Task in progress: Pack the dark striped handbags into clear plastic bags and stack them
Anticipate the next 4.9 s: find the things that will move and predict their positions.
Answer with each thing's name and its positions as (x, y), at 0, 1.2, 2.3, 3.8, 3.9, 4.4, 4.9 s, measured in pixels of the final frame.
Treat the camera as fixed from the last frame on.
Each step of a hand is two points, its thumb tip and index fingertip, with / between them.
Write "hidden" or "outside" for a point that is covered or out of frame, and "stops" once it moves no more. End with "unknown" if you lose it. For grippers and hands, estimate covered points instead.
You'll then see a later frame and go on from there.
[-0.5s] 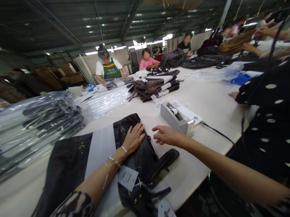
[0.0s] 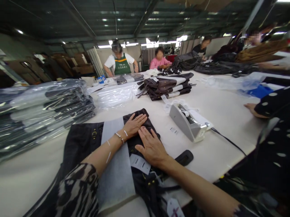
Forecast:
dark handbag with white paper band: (116, 162) (118, 175) (120, 151) (110, 175) (109, 172) (110, 168) (110, 169)
left hand: (142, 127)/(147, 120) (116, 125)/(114, 120) (86, 132)/(86, 128) (141, 174)/(139, 155) (138, 171)/(138, 157) (137, 161)/(136, 153) (123, 144)/(129, 136)
right hand: (135, 147)/(138, 132) (135, 113)/(140, 108) unknown

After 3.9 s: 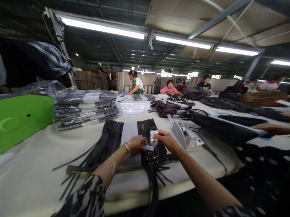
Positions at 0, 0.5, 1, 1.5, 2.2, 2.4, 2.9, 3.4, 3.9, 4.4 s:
dark handbag with white paper band: (130, 143) (129, 148) (131, 148) (130, 149) (133, 152) (133, 156) (135, 153) (136, 150) (134, 148) (128, 151)
left hand: (145, 152)/(146, 145) (145, 147)/(145, 142) (140, 132)/(144, 129) (134, 143)/(140, 140) (116, 126)/(114, 123) (112, 129)/(110, 126) (109, 126)/(108, 124) (113, 121)/(110, 116) (114, 127)/(111, 123) (113, 126)/(111, 123)
right hand: (154, 135)/(154, 135) (146, 144)/(150, 142) (146, 134)/(149, 132) (148, 139)/(147, 136) (136, 123)/(140, 119) (139, 128)/(143, 123) (148, 121)/(149, 119) (151, 124)/(151, 123) (147, 113)/(153, 111) (147, 121)/(147, 120)

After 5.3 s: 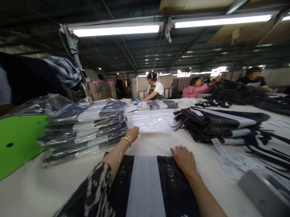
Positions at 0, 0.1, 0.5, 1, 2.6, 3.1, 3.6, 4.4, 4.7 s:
clear plastic bag: (153, 122) (151, 125) (151, 125) (150, 126) outside outside hidden (147, 173) (150, 210)
left hand: (138, 132)/(137, 130) (140, 137)/(138, 133) (144, 133)/(142, 131) (141, 131)/(140, 129) unknown
right hand: (173, 151)/(175, 148) (174, 152)/(174, 149) (173, 151)/(174, 149) (173, 151)/(176, 147) outside/(239, 200) unknown

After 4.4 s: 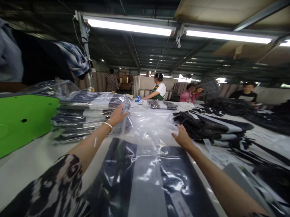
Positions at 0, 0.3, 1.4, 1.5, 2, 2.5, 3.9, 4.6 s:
clear plastic bag: (147, 160) (154, 182) (157, 215) outside outside outside hidden outside
left hand: (128, 114)/(125, 104) outside/(155, 211) outside outside outside unknown
right hand: (174, 133)/(178, 125) (181, 177)/(175, 155) outside outside outside outside outside outside

